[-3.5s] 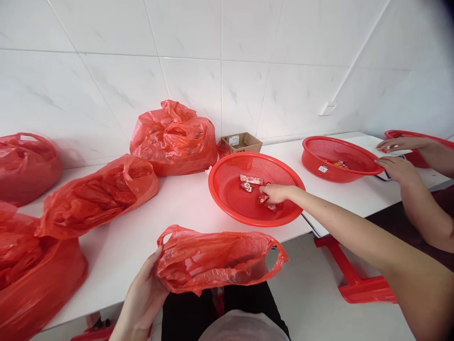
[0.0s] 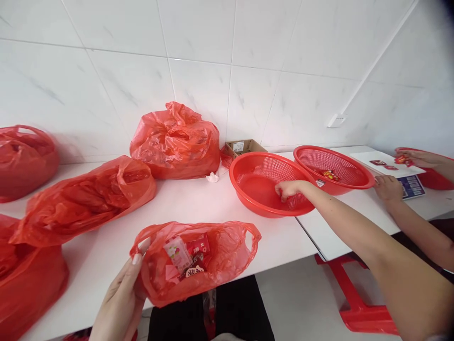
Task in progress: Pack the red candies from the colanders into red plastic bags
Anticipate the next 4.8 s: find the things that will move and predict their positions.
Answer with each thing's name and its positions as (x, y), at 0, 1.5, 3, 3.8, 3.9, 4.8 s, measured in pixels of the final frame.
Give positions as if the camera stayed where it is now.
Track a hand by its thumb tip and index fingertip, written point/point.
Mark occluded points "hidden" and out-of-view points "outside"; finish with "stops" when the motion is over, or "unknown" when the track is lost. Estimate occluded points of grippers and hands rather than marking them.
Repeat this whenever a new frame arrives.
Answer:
small red plastic bag: (197, 260) (196, 273) (177, 227) (201, 279) (200, 280) (211, 233)
left hand: (141, 251)/(147, 239) (217, 220)/(218, 218) (135, 214)/(147, 209) (195, 226)/(206, 233) (209, 231)/(213, 239) (208, 230)/(205, 222)
right hand: (279, 199)/(278, 196) (171, 197)/(160, 194) (233, 212)/(245, 224) (188, 200)/(201, 199) (190, 199)/(204, 200) (218, 231)/(216, 214)

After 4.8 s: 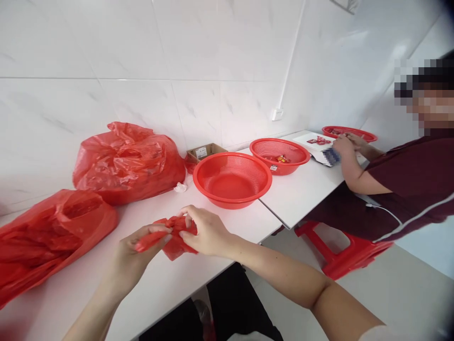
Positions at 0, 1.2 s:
small red plastic bag: (176, 239) (168, 263)
left hand: (172, 237)/(170, 232) (158, 247)/(164, 244)
right hand: (183, 235)/(179, 220) (172, 242)/(171, 243)

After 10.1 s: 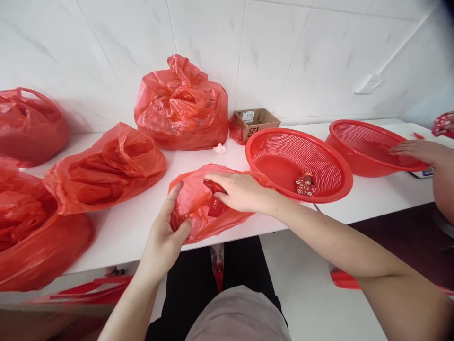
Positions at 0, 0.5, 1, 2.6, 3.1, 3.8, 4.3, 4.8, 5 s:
small red plastic bag: (207, 204) (215, 203) (213, 202) (200, 201) (188, 181) (198, 182) (180, 219) (185, 188) (199, 195)
flat red candy packets: (216, 202) (210, 205) (211, 204) (195, 213) hidden hidden hidden hidden hidden
handful of red patterned candies: (305, 184) (305, 186) (302, 163) (210, 199) hidden hidden hidden hidden hidden
left hand: (192, 216)/(179, 184) (193, 214)/(181, 185) (192, 213)/(176, 185) (172, 216)/(169, 192) unknown
right hand: (216, 195)/(204, 183) (300, 184)/(294, 164) (291, 168)/(292, 162) (236, 200)/(225, 189) (275, 111)/(263, 115) (243, 104)/(242, 95) (175, 137)/(170, 126) (193, 131)/(182, 135) (187, 149)/(173, 147)

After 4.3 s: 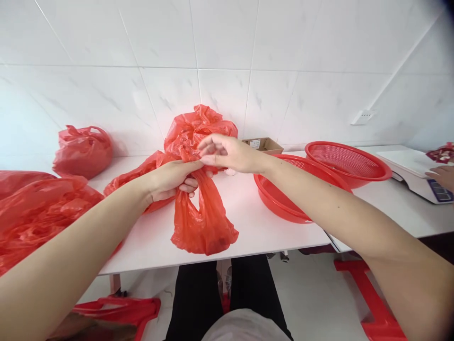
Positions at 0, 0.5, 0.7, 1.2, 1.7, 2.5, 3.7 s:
small red plastic bag: (204, 220) (207, 198) (216, 205) (219, 202) (210, 213) (209, 198) (204, 224)
left hand: (211, 159)/(210, 177) (211, 183)/(216, 186) (199, 175)/(211, 172) (211, 218)/(208, 227) (214, 185)/(216, 191) (211, 190)/(208, 190) (200, 189)/(197, 189)
right hand: (204, 163)/(202, 156) (215, 159)/(207, 161) (210, 171)/(200, 169) (225, 168)/(231, 175) (203, 168)/(211, 173) (215, 195)/(212, 186) (216, 209)/(221, 213)

